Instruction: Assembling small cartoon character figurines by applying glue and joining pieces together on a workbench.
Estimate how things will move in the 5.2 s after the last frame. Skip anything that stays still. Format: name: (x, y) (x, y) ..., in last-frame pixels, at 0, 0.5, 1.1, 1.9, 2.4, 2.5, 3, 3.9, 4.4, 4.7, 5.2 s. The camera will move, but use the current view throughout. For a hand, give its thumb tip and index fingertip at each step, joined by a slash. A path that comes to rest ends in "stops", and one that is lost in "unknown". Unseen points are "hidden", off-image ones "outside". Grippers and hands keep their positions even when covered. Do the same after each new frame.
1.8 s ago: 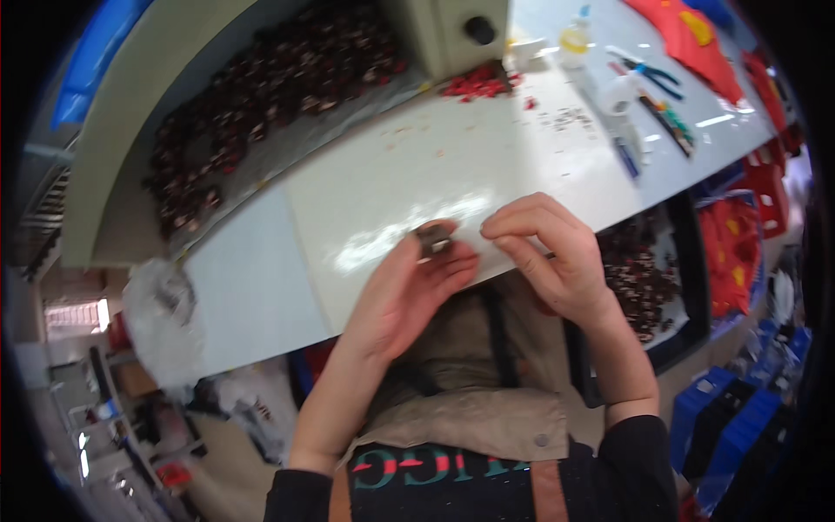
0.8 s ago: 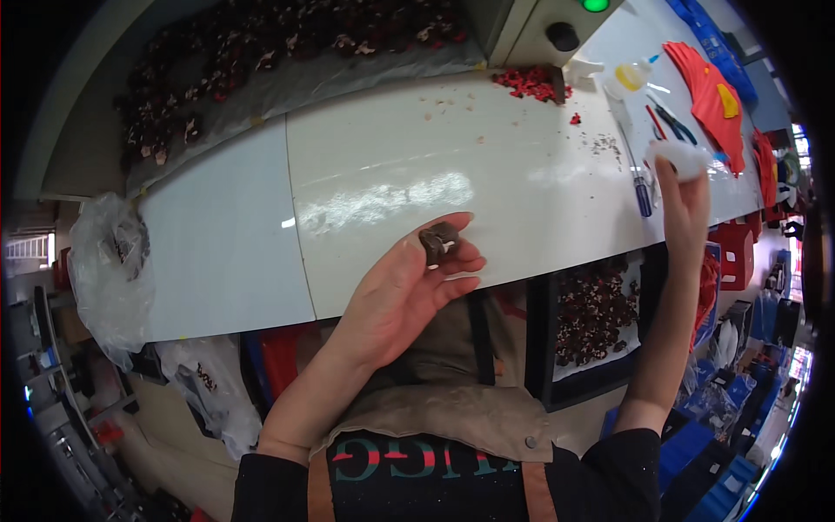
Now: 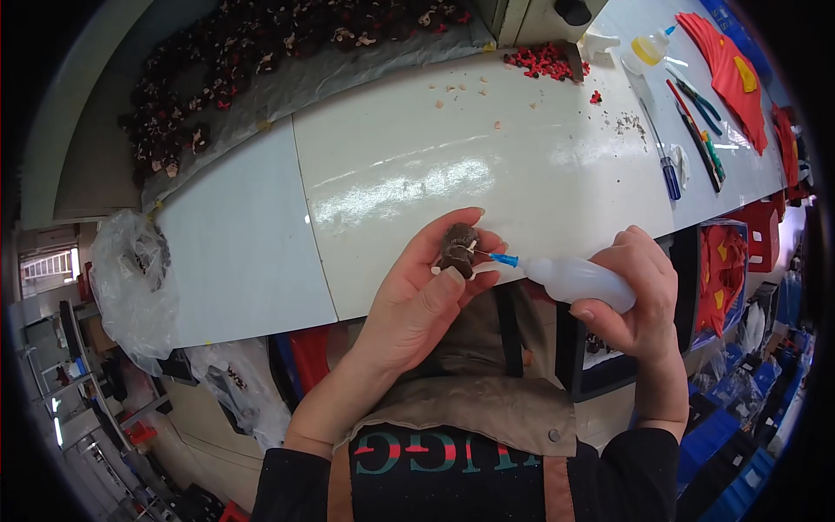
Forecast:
brown cartoon figurine: (458, 249) (457, 255) (467, 260) (505, 288) (572, 272) (572, 260) (615, 231) (610, 223) (613, 231) (618, 238) (615, 239)
white glue bottle with blue nozzle: (578, 282) (572, 287) (582, 291) (599, 303) (697, 142) (691, 128) stops
left hand: (450, 270)/(469, 210) (459, 280)/(467, 215) (477, 289)/(475, 215) (514, 324)/(515, 242) (579, 270)/(579, 236) (569, 257)/(578, 237) (616, 203)/(616, 219) (622, 198)/(613, 220) (630, 207)/(612, 225) (635, 214)/(617, 230) (629, 215)/(606, 226)
right hand: (558, 314)/(595, 273) (550, 316)/(592, 279) (559, 323)/(606, 290) (576, 348)/(612, 304) (717, 155)/(719, 143) (708, 144)/(713, 134) (628, 253)/(653, 203) (601, 240)/(617, 198) (604, 243)/(621, 206) (609, 247)/(627, 210) unknown

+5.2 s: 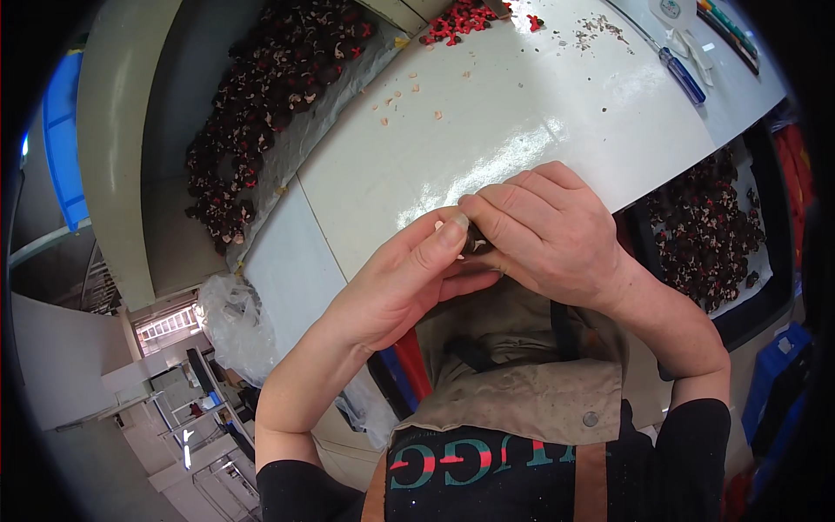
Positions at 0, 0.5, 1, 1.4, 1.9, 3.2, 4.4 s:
brown cartoon figurine: (475, 239) (489, 211) (471, 240) (451, 290) (411, 320) (442, 268) (443, 265)
left hand: (450, 212)/(491, 215) (463, 182)/(503, 180) (436, 205)/(499, 194) (390, 265)/(481, 239) (359, 301)/(438, 285) (405, 247)/(458, 243) (406, 246)/(457, 239)

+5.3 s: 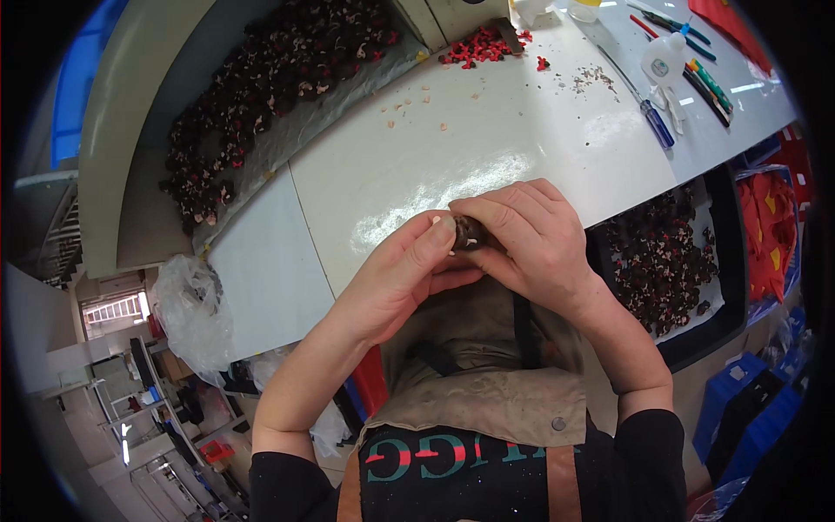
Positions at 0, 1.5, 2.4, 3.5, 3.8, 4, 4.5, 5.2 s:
brown cartoon figurine: (466, 234) (451, 241) (434, 256) (424, 262) (425, 264) stops
left hand: (440, 216)/(472, 220) (449, 257)/(450, 214) (442, 280)/(433, 232) (434, 284)/(423, 237) unknown
right hand: (471, 244)/(467, 206) (482, 245)/(455, 214) (462, 248)/(453, 234) (448, 254)/(439, 240) (448, 254)/(440, 241) (448, 256)/(440, 243) stops

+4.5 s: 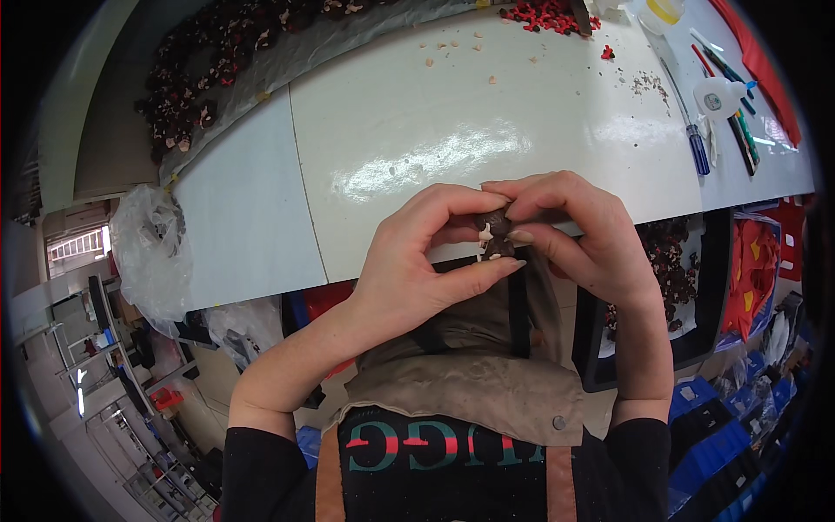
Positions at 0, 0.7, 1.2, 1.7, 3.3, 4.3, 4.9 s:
brown cartoon figurine: (493, 235) (497, 235) (495, 235) (493, 237) (455, 233) (441, 212) (446, 209)
right hand: (525, 229)/(523, 210) (527, 231)/(526, 212) (525, 231)/(518, 209) (525, 232)/(518, 211) (482, 255)/(489, 224) (474, 238)/(476, 220) (476, 234)/(479, 219)

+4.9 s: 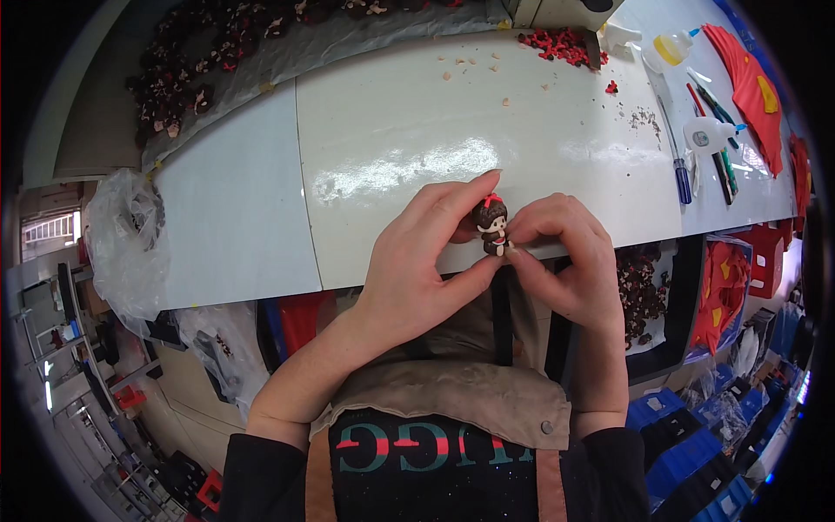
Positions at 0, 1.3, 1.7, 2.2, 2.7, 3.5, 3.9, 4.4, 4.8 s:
brown cartoon figurine: (492, 224) (494, 232) (492, 235) (510, 231) (537, 243) (644, 306) hidden hidden hidden
left hand: (487, 260)/(495, 178) (485, 261)/(500, 183) (488, 266)/(495, 186) (507, 265)/(517, 184) (553, 278)/(537, 212) (616, 279)/(606, 219) (556, 264)/(575, 201) (491, 12)/outside (528, 30)/(518, 3)
right hand: (514, 251)/(526, 237) (519, 257)/(528, 242) (520, 257)/(526, 243) (539, 252)/(543, 241) (569, 254)/(568, 221) (638, 317)/(647, 292) (654, 248)/(656, 240) (635, 325)/(654, 320) (648, 292)/(673, 297)

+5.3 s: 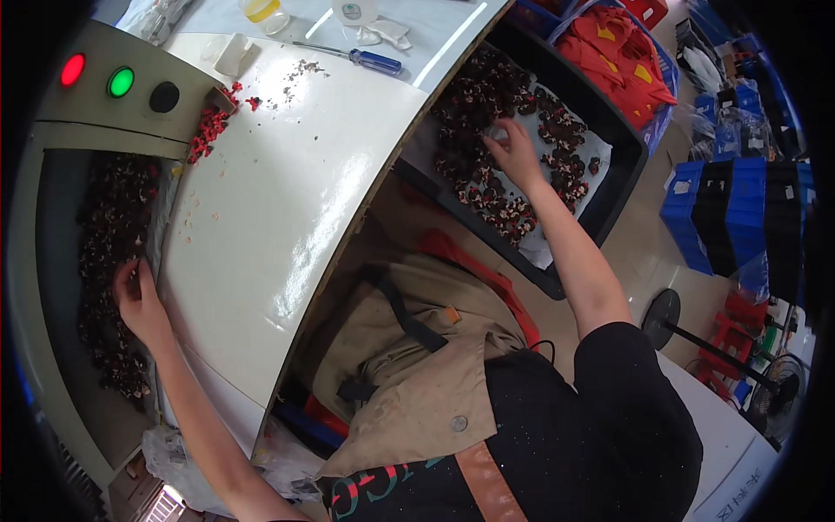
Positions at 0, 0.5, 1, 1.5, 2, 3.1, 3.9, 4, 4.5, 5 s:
brown cartoon figurine: (133, 281) (154, 356) (184, 446) (187, 435) (190, 434) (196, 366) (202, 393) (203, 392) (203, 390) (217, 382)
black tray of figurines: (522, 154) (522, 154) (522, 154) (522, 154) (522, 154) (511, 162) (509, 142) (505, 139) (515, 148) (518, 159)
left hand: (139, 264)/(132, 259) (144, 378)/(139, 348) (188, 458)/(173, 441) (200, 450)/(179, 440) (202, 449)/(184, 434) (211, 370)/(174, 354) (218, 394)/(173, 384) (219, 393)/(174, 380) (218, 392)/(177, 376) (234, 383)/(188, 367)
right hand: (488, 139)/(497, 120) (352, 252)/(360, 249) (201, 450)/(176, 434) (200, 435)/(178, 419) (198, 431)/(178, 421) (436, 251)/(434, 215) (476, 246)/(467, 215) (469, 247)/(466, 217) (479, 263)/(484, 228) (507, 276)/(510, 250)

